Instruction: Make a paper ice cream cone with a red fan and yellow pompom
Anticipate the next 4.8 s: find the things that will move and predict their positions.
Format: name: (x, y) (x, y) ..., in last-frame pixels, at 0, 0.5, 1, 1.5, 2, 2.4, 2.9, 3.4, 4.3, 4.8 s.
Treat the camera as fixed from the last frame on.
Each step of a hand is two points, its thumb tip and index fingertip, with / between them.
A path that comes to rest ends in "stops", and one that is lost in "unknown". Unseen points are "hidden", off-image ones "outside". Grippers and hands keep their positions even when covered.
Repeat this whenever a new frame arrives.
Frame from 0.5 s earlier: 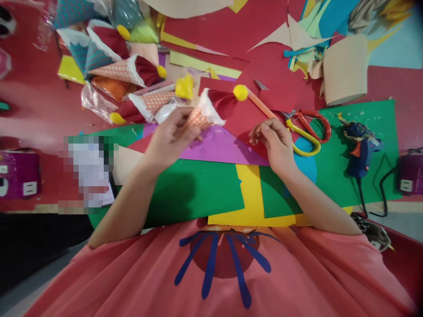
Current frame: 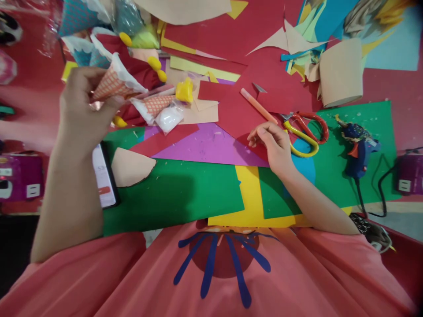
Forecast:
beige quarter-circle paper piece: (132, 166) (132, 166) (132, 166) (163, 159) (200, 161) (239, 158) (232, 142) (236, 145) stops
orange marker pen: (259, 107) (259, 107) (259, 107) (259, 107) (259, 107) (259, 107) (259, 107) (259, 108) (261, 110) (259, 125)
left hand: (127, 92)/(105, 74) (122, 105)/(102, 62) (184, 160)/(180, 144) (189, 175)/(188, 156) (212, 176)/(222, 174) (233, 150)/(230, 143) (221, 133)/(225, 124) (233, 156)/(240, 140) (235, 157)/(241, 142) (236, 160)/(241, 143)
right hand: (257, 127)/(252, 138) (257, 126)/(250, 139) (254, 130)/(246, 132) (251, 132)/(244, 135) (245, 138)/(239, 143) (253, 130)/(241, 143) (241, 146)/(239, 134) (263, 115)/(257, 114) (251, 110)/(246, 111) (247, 116)/(250, 118)

